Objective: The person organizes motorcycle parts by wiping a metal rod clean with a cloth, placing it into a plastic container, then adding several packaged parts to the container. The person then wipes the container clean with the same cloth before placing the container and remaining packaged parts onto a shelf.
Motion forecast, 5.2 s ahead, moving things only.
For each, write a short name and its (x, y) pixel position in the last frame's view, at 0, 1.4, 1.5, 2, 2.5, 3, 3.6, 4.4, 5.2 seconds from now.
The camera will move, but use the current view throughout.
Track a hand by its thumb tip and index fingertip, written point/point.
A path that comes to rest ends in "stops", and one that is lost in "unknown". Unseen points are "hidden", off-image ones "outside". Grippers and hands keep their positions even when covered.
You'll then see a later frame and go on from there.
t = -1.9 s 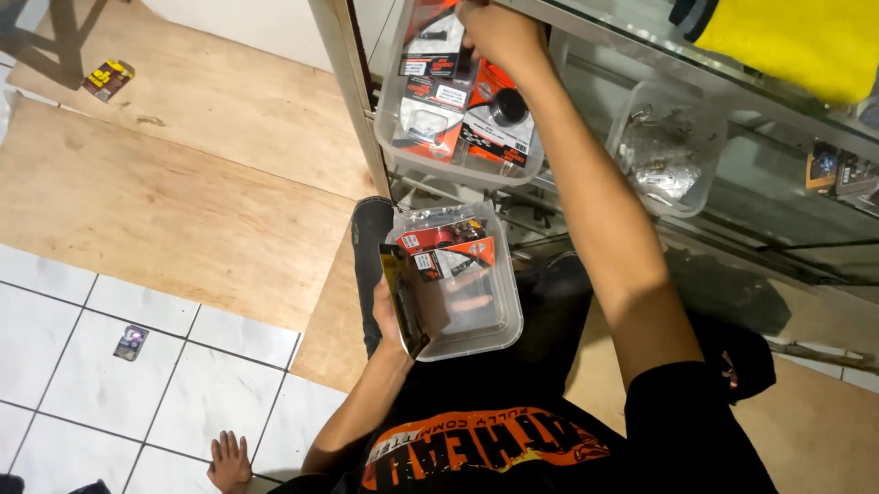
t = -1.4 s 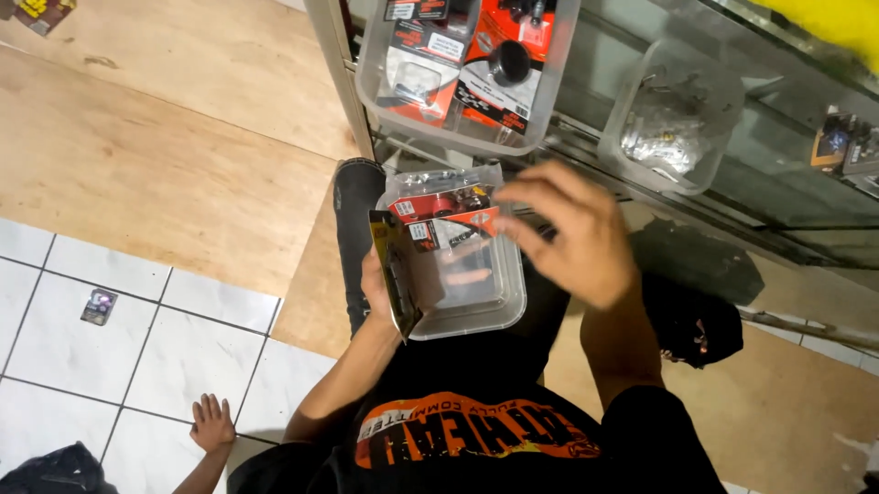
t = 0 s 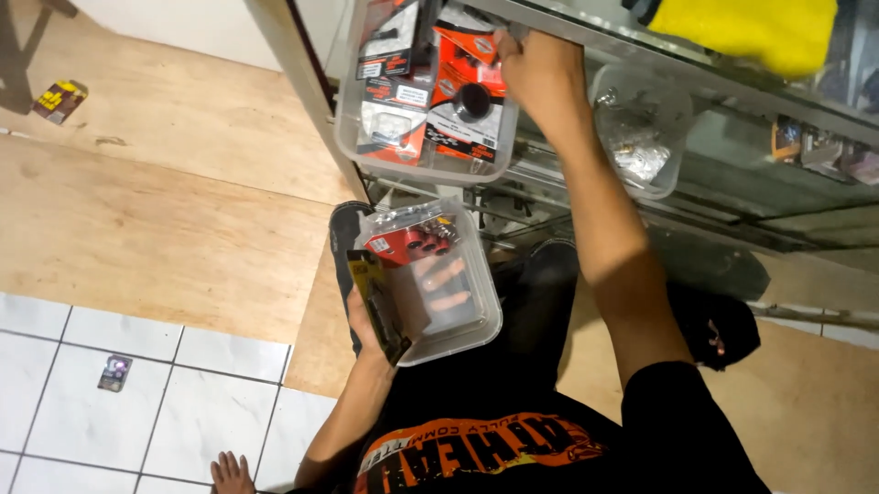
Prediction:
square clear plastic container: (434, 284) (458, 296) (455, 298) (434, 288) (437, 284) (436, 287) (463, 299) (436, 291) (434, 280)
red packet of round seals: (413, 242) (451, 283) (458, 271) (477, 107) (460, 123) stops
clear bag with round black part: (409, 217) (450, 243) (444, 238) (412, 239) (416, 235) (416, 238) (454, 240) (486, 98) (473, 62)
yellow brake pad packet: (378, 306) (410, 308) (401, 308) (384, 305) (386, 301) (382, 306) (411, 311) (388, 308) (392, 297)
left hand: (353, 279)/(404, 236) (393, 278)/(438, 255) (384, 282)/(429, 254) (360, 282)/(407, 242) (366, 276)/(409, 240) (363, 282)/(410, 240) (393, 287)/(432, 284) (368, 285)/(407, 242) (368, 277)/(412, 242)
right hand: (496, 38)/(511, 24) (500, 300)/(487, 276) (508, 276)/(515, 252) (493, 127)/(516, 87) (476, 130)/(479, 80) (531, 163)/(536, 140) (470, 258)/(475, 219) (516, 102)/(540, 90) (392, 296)/(399, 221)

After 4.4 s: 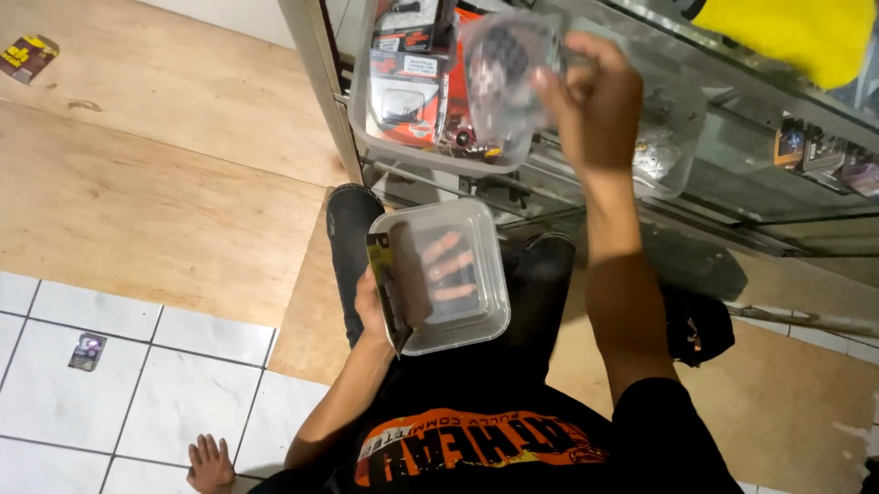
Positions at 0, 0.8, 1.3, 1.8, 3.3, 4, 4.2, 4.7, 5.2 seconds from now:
square clear plastic container: (441, 276) (437, 264) (433, 256) (423, 267) (413, 268) (471, 292) (492, 279) (513, 260) (492, 245)
clear bag with round black part: (505, 74) (505, 39) stops
yellow brake pad packet: (389, 291) (391, 280) (458, 254) (502, 105) (413, 72) stops
yellow cloth with dark edge: (786, 33) (786, 33) (786, 33) (786, 33) (786, 33) (520, 226) (531, 255) (514, 239) (496, 235)
left hand: (371, 266)/(412, 224) (369, 258)/(415, 224) (369, 257)/(401, 216) (351, 268)/(392, 212) (336, 264)/(377, 210) (431, 286)/(444, 226) (471, 295)/(459, 220) (485, 259)/(466, 194) (463, 240)/(461, 197)
right hand: (538, 80)/(563, 69) (402, 279)/(412, 200) (499, 267)/(496, 213) (517, 130)/(527, 66) (514, 96)/(544, 44) (513, 275)/(495, 247) (499, 297)/(495, 269) (516, 273)/(498, 241) (481, 272)/(462, 240)

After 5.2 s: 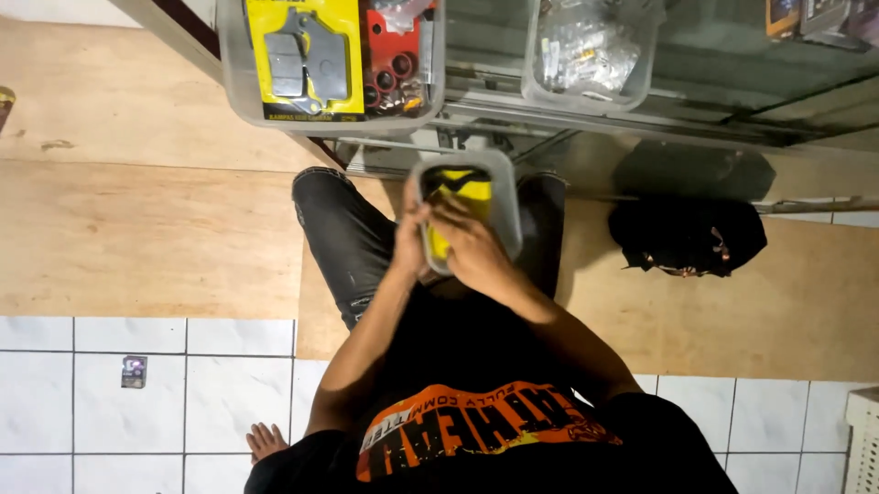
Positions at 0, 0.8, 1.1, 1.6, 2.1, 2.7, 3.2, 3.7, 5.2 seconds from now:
square clear plastic container: (467, 213) (459, 208) (459, 230) (503, 210) (535, 290) outside hidden hidden hidden
yellow cloth with dark edge: (457, 206) (483, 247) (592, 178) (553, 207) (533, 220) (487, 249) (497, 245) (503, 246) (452, 279)
left hand: (433, 214)/(426, 167) (419, 207)/(413, 158) (412, 221)/(428, 171) (456, 236)/(430, 179) (428, 273)/(478, 229) outside outside outside (470, 300)/(449, 263)
right hand: (458, 244)/(429, 215) (504, 257)/(495, 235) (584, 226)/(588, 199) (560, 249)/(562, 221) (571, 219)/(533, 210) (528, 235)/(502, 220) (536, 231)/(510, 220) (543, 235)/(514, 219) (453, 289)/(436, 255)

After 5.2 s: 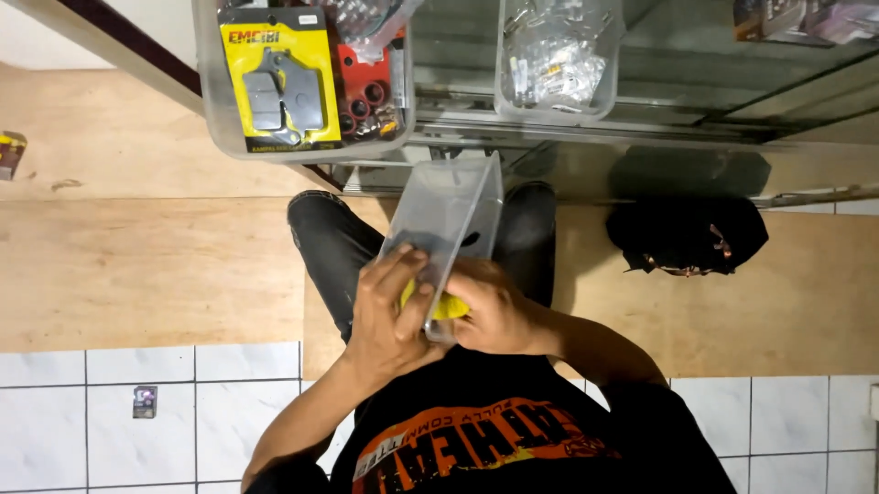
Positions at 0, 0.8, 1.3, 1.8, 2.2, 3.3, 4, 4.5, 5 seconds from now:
yellow cloth with dark edge: (437, 299) (588, 255) (580, 250) (560, 256) (547, 255) hidden outside stops
empty clear plastic container: (442, 236) hidden hidden hidden hidden outside outside outside hidden
clear plastic container with bolts: hidden hidden outside outside outside hidden outside (699, 1) (561, 189)
left hand: (455, 320)/(427, 286) outside outside outside outside (418, 222)/(431, 208) (408, 240)/(422, 234) (410, 241)/(424, 233) (444, 262)/(466, 198)
right hand: (439, 309)/(420, 277) (661, 258)/(657, 248) (590, 271)/(615, 246) (573, 273)/(588, 253) (565, 269)/(573, 250) unknown

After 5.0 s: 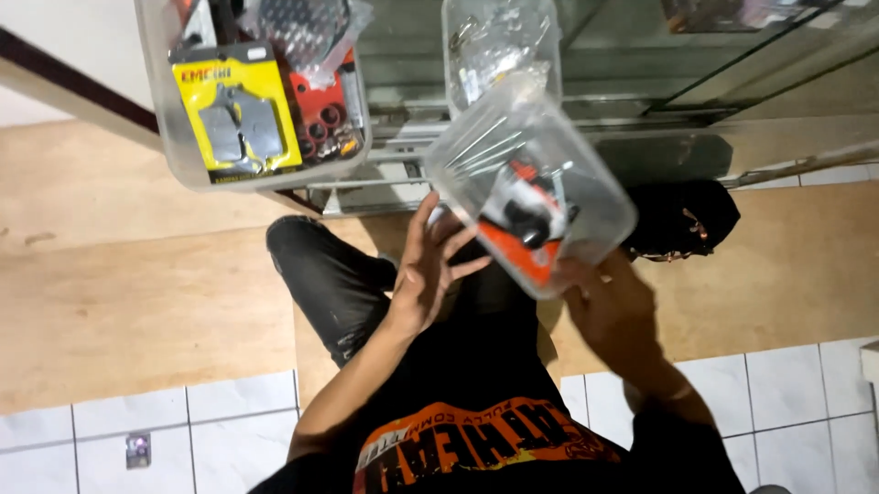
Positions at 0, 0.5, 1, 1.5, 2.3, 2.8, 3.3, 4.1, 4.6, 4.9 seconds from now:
clear plastic container with bolts: (529, 185) (446, 237) (432, 239) (412, 254) (389, 265) (394, 263) (407, 260) (421, 253) (429, 258) (433, 256)
orange packet with round black cap: (525, 224) (450, 261) (422, 271) (454, 254) (314, 99) (300, 125) stops
left hand: (418, 266)/(437, 201) (412, 275)/(389, 225) (400, 278)/(379, 228) (372, 284)/(366, 232) (338, 307)/(324, 247) (359, 307)/(343, 245) (370, 289)/(359, 238) (391, 287)/(364, 239) (399, 291)/(374, 236) (403, 288)/(375, 235)
right hand: (565, 278)/(563, 264) (499, 319)/(502, 277) (456, 288)/(435, 265) (477, 267)/(468, 240) (324, 113)/(319, 81) (411, 283)/(373, 260) (409, 277)/(401, 267) (453, 294)/(433, 285) (438, 278)/(430, 265) (422, 294)/(418, 281)

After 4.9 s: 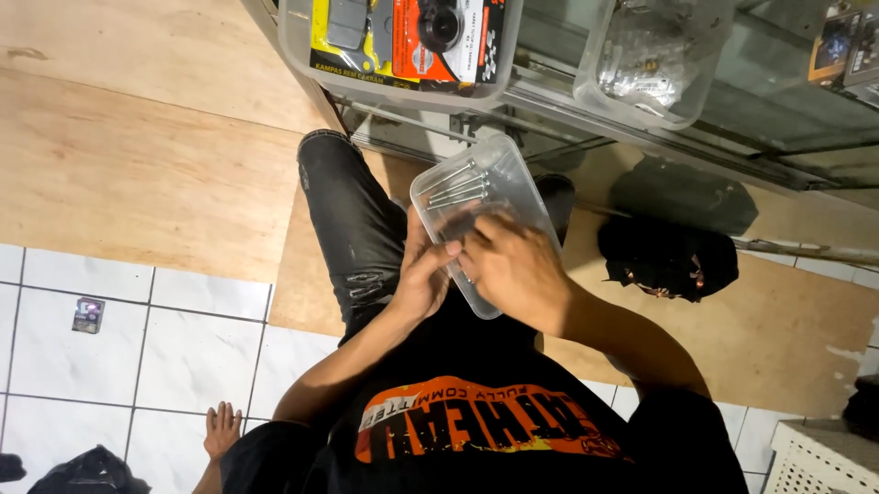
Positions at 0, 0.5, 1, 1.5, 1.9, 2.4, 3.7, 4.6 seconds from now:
clear plastic container with bolts: (483, 225) (482, 220) (476, 224) (478, 225) (491, 232) (504, 237) (496, 236) (492, 231)
left hand: (455, 249)/(435, 186) (455, 250)/(435, 187) (450, 246)/(433, 188) (449, 247)/(431, 188) (459, 251)/(439, 189) (473, 256)/(455, 187) (462, 255)/(450, 192) (462, 255)/(443, 189)
right hand: (471, 261)/(472, 246) (466, 250)/(467, 236) (488, 237)/(489, 219) (504, 260)/(501, 250) (496, 278)/(503, 279) (497, 288)/(503, 284) (484, 270)/(489, 232) (491, 274)/(492, 219)

